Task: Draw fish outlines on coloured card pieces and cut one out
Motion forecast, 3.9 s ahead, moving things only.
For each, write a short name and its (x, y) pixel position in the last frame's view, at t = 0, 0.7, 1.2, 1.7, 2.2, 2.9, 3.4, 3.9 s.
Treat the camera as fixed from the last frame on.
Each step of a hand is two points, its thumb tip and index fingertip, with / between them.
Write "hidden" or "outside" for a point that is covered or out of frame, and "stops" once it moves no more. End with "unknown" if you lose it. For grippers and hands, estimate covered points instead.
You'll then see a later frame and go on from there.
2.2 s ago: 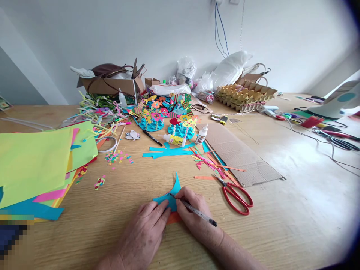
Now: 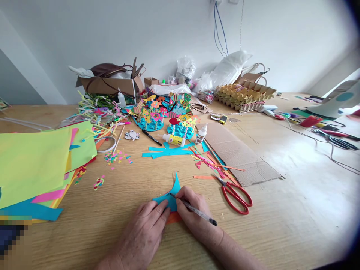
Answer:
clear ballpoint pen with black ends: (193, 209) (196, 207) (200, 209) (203, 213) (200, 225) stops
left hand: (161, 218)/(171, 210) (162, 219)/(172, 209) (162, 221)/(171, 211) (146, 218)/(158, 210) (160, 219)/(167, 216) stops
right hand: (180, 200)/(178, 204) (181, 200)/(180, 205) (184, 195)/(180, 196) (184, 198)/(178, 201) (183, 216)/(179, 222) stops

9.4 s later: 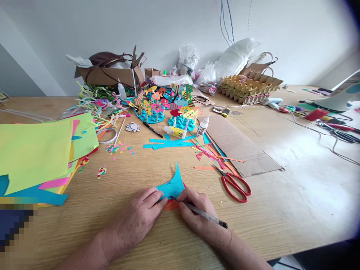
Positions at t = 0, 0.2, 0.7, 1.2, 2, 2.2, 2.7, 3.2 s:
clear ballpoint pen with black ends: (200, 212) (202, 212) (200, 213) (205, 210) (200, 198) (193, 193) (192, 196) (204, 186)
blue card piece with curved pointed edge: (173, 187) (173, 188) (173, 188) (173, 188) (172, 189) (172, 189) (173, 186) (180, 169)
left hand: (162, 207)/(168, 200) (161, 207)/(169, 201) (160, 206)/(169, 201) (161, 207)/(170, 201) (154, 199)/(161, 189) (158, 201)/(161, 189) (158, 191)/(159, 195) (159, 171)/(167, 166)
right hand: (184, 203)/(180, 207) (187, 204)/(183, 207) (186, 203)/(182, 207) (188, 202)/(185, 205) (186, 198)/(182, 181) (183, 199)/(178, 175) (182, 191)/(178, 179) (189, 176)/(187, 170)

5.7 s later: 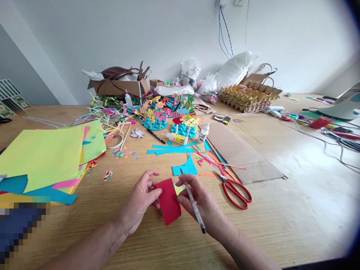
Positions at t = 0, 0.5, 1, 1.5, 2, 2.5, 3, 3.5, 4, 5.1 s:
clear ballpoint pen with black ends: (192, 201) (199, 198) (191, 198) (201, 214) (199, 216) (195, 214) stops
red rectangular card piece: (169, 201) (174, 195) stops
left hand: (164, 187)/(160, 175) (161, 199)/(157, 176) (163, 204)/(170, 203) (161, 205)/(170, 202) (165, 208)/(173, 202) stops
right hand: (177, 199)/(177, 186) (188, 192)/(185, 183) (187, 187)/(183, 183) (184, 200)/(179, 200) (182, 202)/(179, 204) (184, 202)/(177, 204) (182, 203)/(175, 204) (181, 204)/(175, 205) (182, 204)/(176, 205) (184, 202)/(177, 203)

